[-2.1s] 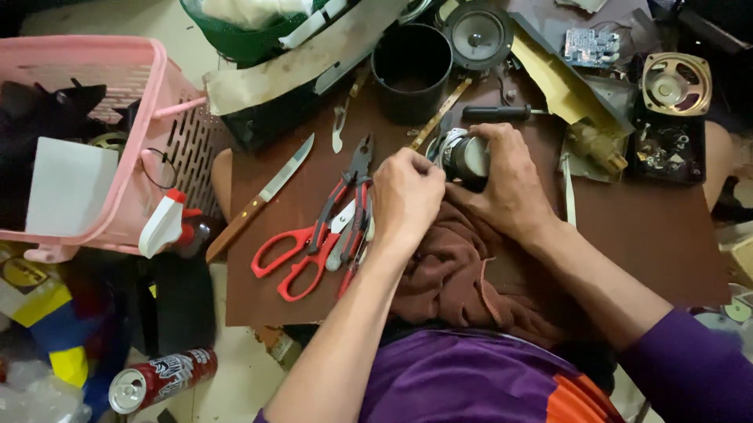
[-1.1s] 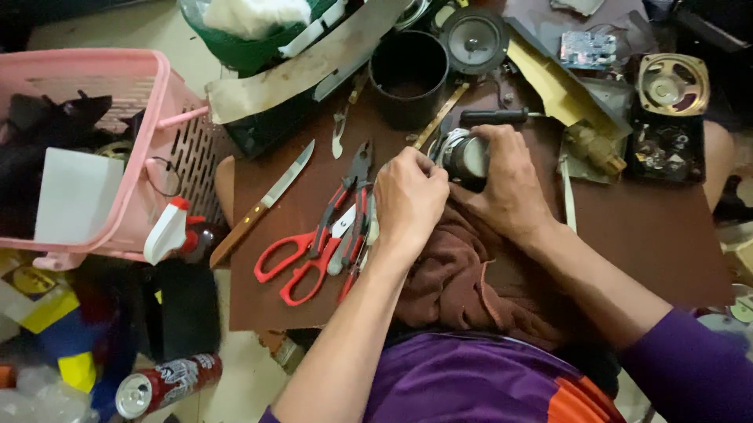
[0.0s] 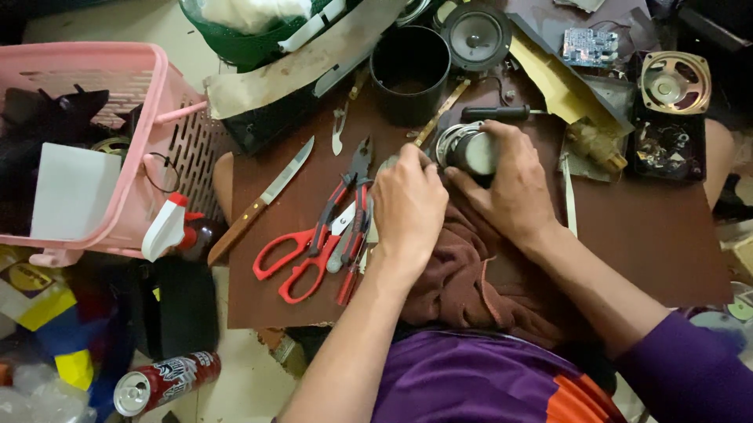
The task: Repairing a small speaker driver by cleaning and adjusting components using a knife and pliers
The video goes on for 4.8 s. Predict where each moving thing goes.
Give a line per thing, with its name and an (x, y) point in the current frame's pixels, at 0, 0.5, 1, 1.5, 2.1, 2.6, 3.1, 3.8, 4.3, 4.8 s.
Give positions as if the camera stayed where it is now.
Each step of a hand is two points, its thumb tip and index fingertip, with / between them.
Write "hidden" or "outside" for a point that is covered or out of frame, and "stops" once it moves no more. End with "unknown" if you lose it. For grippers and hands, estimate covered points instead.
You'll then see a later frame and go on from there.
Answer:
left hand: (430, 171)/(430, 171) (435, 158)/(434, 164) (435, 146)/(434, 152) (438, 154)/(436, 157) (427, 138)/(427, 129) (434, 144)/(433, 136) (438, 149)/(437, 152) (431, 156)/(437, 143) (433, 146)/(440, 139) (441, 147)/(439, 142)

